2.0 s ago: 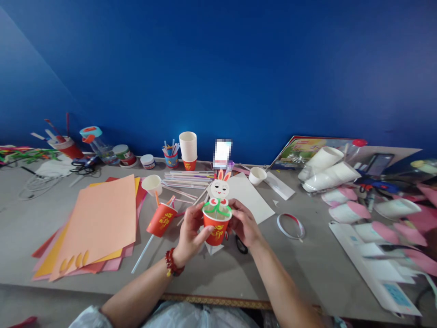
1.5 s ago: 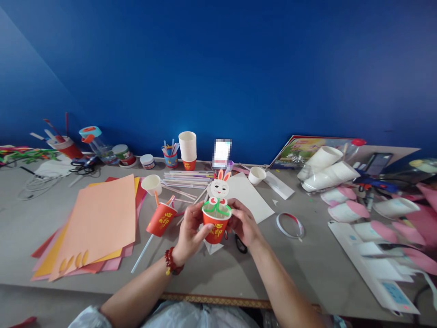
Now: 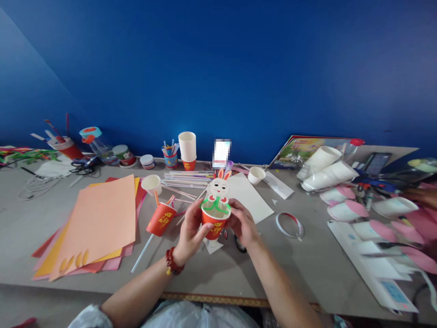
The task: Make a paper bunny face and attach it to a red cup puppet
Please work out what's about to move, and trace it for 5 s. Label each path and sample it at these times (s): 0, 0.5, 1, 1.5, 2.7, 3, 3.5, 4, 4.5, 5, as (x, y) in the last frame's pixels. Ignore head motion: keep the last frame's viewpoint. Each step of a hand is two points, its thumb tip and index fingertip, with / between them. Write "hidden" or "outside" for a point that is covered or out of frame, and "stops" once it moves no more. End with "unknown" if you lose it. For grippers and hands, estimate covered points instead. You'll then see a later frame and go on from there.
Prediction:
red cup bunny puppet: (216, 213) (216, 213) (209, 208) (202, 204) (200, 205) (200, 205) (197, 204) (200, 203) (211, 211) (215, 211)
left hand: (210, 224)/(201, 200) (211, 224)/(203, 203) (203, 219)/(200, 198) (196, 216)/(194, 198) (195, 214)/(193, 197) (195, 214)/(192, 197) (192, 213)/(189, 196) (195, 215)/(195, 204) (207, 224)/(204, 205) (209, 226)/(206, 203)
right hand: (230, 208)/(226, 206) (229, 208)/(226, 206) (229, 211)/(225, 212) (199, 235)/(202, 238) (197, 240)/(202, 244) (197, 239)/(202, 243) (198, 242)/(203, 246) (199, 238)/(203, 238) (232, 208)/(232, 210) (219, 223)/(217, 205)

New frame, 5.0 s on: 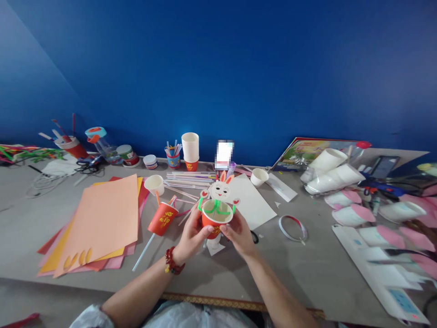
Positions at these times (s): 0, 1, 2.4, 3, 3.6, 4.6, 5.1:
left hand: (211, 227)/(208, 205) (199, 210)/(201, 208) (201, 210)/(199, 204) (202, 211)/(203, 205) (207, 209)/(210, 205) stops
right hand: (221, 224)/(219, 207) (220, 224)/(220, 208) (222, 221)/(220, 206) (220, 221)/(221, 206) (220, 223)/(225, 204) (220, 223)/(230, 204) (220, 224)/(230, 205)

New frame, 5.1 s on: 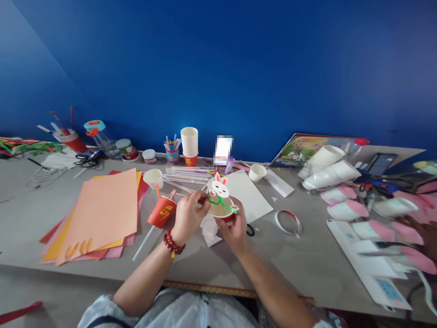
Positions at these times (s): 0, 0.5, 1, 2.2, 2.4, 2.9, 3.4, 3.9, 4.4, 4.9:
left hand: (205, 200)/(208, 200) (207, 198)/(208, 198) (206, 196)/(207, 194) (206, 200)/(205, 204) (206, 201)/(205, 205) (214, 204)/(212, 200) (211, 216)/(214, 194) (206, 213)/(206, 191) (208, 219)/(207, 195) (210, 216)/(209, 194)
right hand: (217, 216)/(227, 199) (217, 215)/(226, 198) (217, 215)/(227, 198) (217, 215)/(225, 197) (217, 215)/(225, 197) (221, 213)/(228, 195) (219, 218)/(221, 198) (234, 206)/(231, 206) (231, 208)/(230, 210) (231, 209)/(229, 211)

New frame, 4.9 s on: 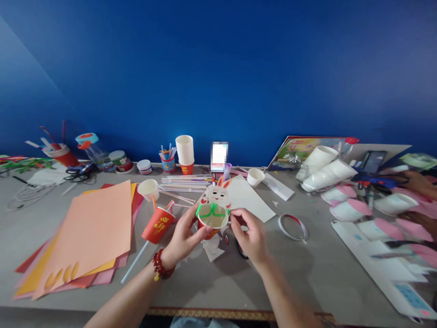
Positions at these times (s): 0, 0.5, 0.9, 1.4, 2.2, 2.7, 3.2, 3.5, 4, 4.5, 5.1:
red cup bunny puppet: (213, 213) (211, 222) (215, 238) (215, 239) (214, 233) (217, 237) (212, 224) (209, 217) (210, 216) (215, 222) (216, 226)
left hand: (210, 226)/(208, 202) (197, 223)/(206, 205) (198, 237)/(214, 218) (198, 241)/(214, 221) (198, 235)/(211, 214) (202, 242)/(215, 219) (200, 231)/(206, 205) (203, 230)/(203, 202) (206, 228)/(205, 201) (216, 239)/(212, 208) (222, 245)/(216, 211)
right hand: (232, 217)/(229, 219) (230, 229)/(226, 225) (232, 257)/(232, 253) (234, 259)/(233, 258) (231, 249)/(232, 242) (232, 257)/(229, 251) (232, 233)/(230, 221) (231, 219)/(231, 219) (229, 217)/(231, 219) (227, 217)/(231, 225) (229, 217)/(230, 226)

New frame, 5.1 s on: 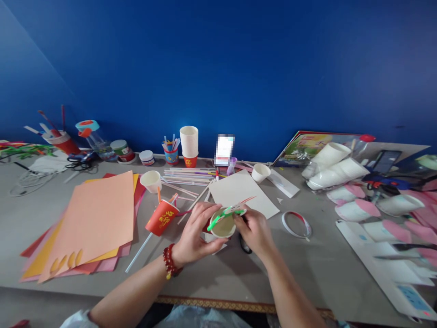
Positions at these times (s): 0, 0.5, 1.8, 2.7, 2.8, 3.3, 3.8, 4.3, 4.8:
red cup bunny puppet: (221, 221) (222, 219) (220, 212) (218, 206) (217, 206) (222, 210) (223, 210) (221, 209) (217, 209)
left hand: (226, 240)/(223, 207) (225, 238)/(220, 205) (213, 224)/(211, 199) (218, 220)/(212, 193) (219, 219)/(213, 194) (223, 230)/(216, 199) (224, 230)/(215, 199) (222, 229)/(213, 197) (218, 222)/(210, 193)
right hand: (234, 213)/(235, 221) (236, 213)/(238, 221) (237, 210)/(236, 211) (218, 226)/(219, 214) (221, 224)/(221, 211) (238, 209)/(239, 215) (239, 208)/(240, 216) (239, 210)/(236, 207) (232, 214)/(228, 208)

